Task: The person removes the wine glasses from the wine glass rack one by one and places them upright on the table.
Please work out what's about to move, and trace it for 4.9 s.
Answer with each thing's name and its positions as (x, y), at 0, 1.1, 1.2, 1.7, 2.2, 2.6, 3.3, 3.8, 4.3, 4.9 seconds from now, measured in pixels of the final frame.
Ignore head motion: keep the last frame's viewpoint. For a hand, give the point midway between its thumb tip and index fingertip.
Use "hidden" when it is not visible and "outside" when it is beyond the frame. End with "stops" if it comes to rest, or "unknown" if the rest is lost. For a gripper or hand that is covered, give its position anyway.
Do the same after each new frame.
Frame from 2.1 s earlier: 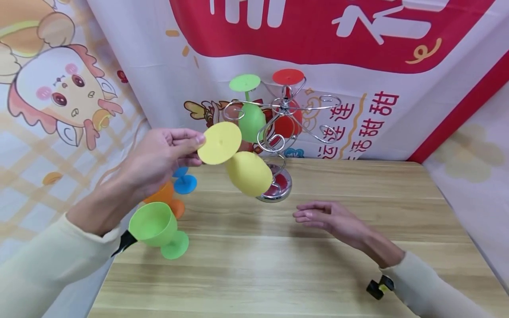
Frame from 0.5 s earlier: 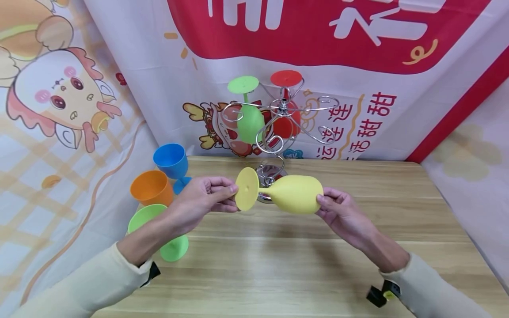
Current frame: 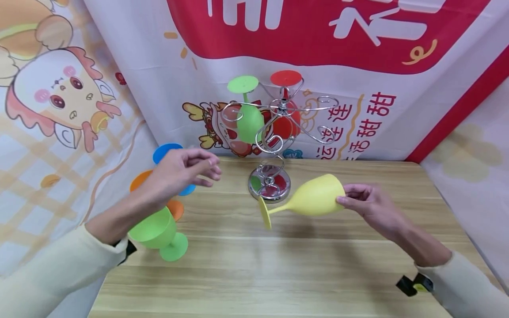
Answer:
yellow plastic wine glass: (308, 200) (361, 177) (362, 176) (363, 176) stops
left hand: (215, 162) (190, 86) (191, 86) (208, 85) (224, 87) (230, 88) (232, 82) (237, 82) (242, 85) (235, 88)
right hand: (329, 197) (364, 181) (365, 180) (365, 178) (365, 180) (364, 175) (369, 175) stops

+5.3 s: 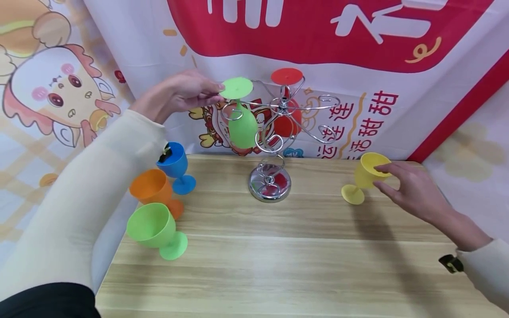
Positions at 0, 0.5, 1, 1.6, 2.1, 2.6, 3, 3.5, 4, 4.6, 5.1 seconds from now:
green plastic wine glass: (242, 121) (217, 124) (204, 136) (219, 176) (261, 196) (276, 201) (282, 202) (293, 204) (305, 203) (339, 203) (357, 205)
left hand: (223, 91) (195, 99) (172, 120) (173, 171) (215, 192) (230, 198) (236, 201) (241, 207) (245, 211) (242, 209) (229, 190)
right hand: (371, 178) (371, 181) (356, 190) (312, 214) (300, 199) (300, 200) (304, 199) (313, 199) (327, 199) (350, 206) (357, 212)

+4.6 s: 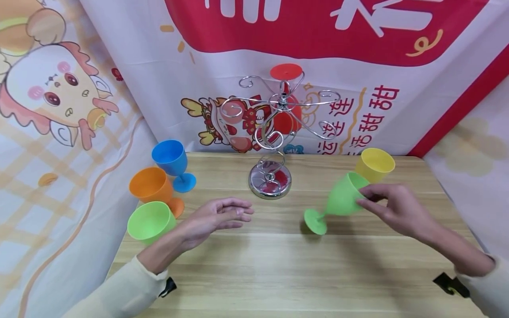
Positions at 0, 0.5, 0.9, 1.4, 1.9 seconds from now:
green plastic wine glass: (340, 200) (358, 201) (363, 202) stops
left hand: (243, 207) (229, 187) (222, 182) (196, 113) unknown
right hand: (351, 202) (358, 208) (363, 211) (363, 202) unknown

